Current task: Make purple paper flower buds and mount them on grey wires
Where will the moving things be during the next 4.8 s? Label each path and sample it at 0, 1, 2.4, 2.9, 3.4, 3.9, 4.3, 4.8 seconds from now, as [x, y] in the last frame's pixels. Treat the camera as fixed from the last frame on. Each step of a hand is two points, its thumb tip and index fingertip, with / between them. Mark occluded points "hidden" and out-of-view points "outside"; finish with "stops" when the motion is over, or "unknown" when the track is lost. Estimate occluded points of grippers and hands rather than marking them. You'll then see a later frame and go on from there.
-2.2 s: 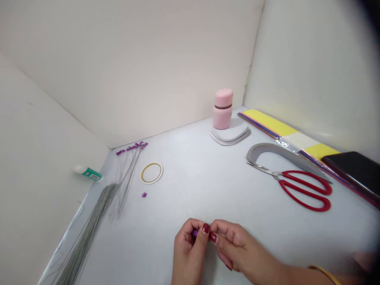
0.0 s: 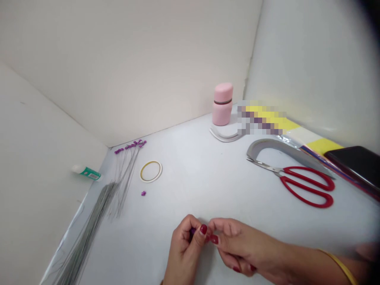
purple paper flower bud: [193, 231] hidden [192, 224] [201, 229] [203, 224] [208, 229] [210, 228] [210, 226]
left hand: [206, 223]/[205, 241] [205, 223]/[206, 240] [193, 217]/[201, 218] [202, 220]/[206, 225] [204, 222]/[204, 217] [207, 224]/[207, 225] [211, 226]/[213, 225] [210, 229]/[209, 219]
right hand: [210, 235]/[211, 241] [214, 233]/[215, 242] [212, 223]/[213, 228] [216, 220]/[214, 226] [215, 223]/[212, 235] [210, 223]/[212, 228] [209, 220]/[215, 228] [209, 220]/[217, 229]

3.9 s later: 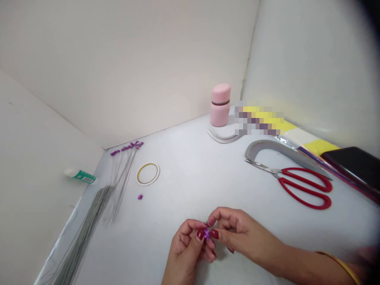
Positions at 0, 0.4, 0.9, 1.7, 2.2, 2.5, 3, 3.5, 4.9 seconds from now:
purple paper flower bud: [207, 234] [209, 233] [209, 231] [204, 227] [207, 230] [207, 228] [202, 227] [204, 229] [198, 226]
left hand: [205, 229]/[206, 230] [209, 231]/[212, 229] [208, 234]/[207, 224] [202, 228]/[207, 222] [204, 230]/[211, 223] [207, 233]/[209, 228] [203, 226]/[204, 224] [204, 228]/[206, 225] [199, 225]/[202, 224]
right hand: [208, 229]/[211, 233] [207, 226]/[213, 234] [207, 225]/[216, 234] [207, 230]/[210, 234] [207, 233]/[212, 238] [208, 229]/[212, 238] [210, 228]/[209, 238] [212, 230]/[211, 244] [212, 206]/[212, 211]

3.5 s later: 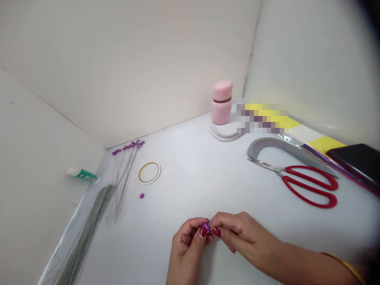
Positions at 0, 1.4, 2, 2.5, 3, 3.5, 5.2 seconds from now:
thin grey wire: hidden [259, 249] outside outside outside outside [215, 189]
left hand: [207, 227]/[209, 224] [201, 224]/[205, 222] [200, 225]/[204, 231] [201, 230]/[204, 234] [206, 235]/[209, 236] [195, 229]/[195, 230] [159, 215]/[155, 214]
right hand: [214, 228]/[214, 242] [215, 205]/[214, 209] [207, 230]/[212, 238] [203, 239]/[208, 244] [212, 247]/[220, 247] [217, 247]/[213, 249] [266, 177]/[259, 174]

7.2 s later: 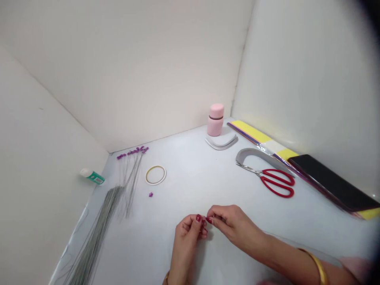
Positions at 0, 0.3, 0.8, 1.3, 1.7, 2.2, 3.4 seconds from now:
thin grey wire: [270, 236] [264, 223] [251, 211] [250, 211] [249, 208] [250, 207] [253, 205]
left hand: [202, 216]/[206, 221] [190, 211]/[199, 208] [196, 207]/[195, 205] [201, 213]/[202, 216] [200, 211]/[202, 213] [200, 210]/[200, 211] [203, 212]/[202, 216]
right hand: [210, 217]/[209, 227] [208, 215]/[202, 219] [207, 209]/[205, 214] [204, 219]/[205, 221] [204, 216]/[204, 219] [208, 215]/[205, 223] [210, 219]/[209, 229]

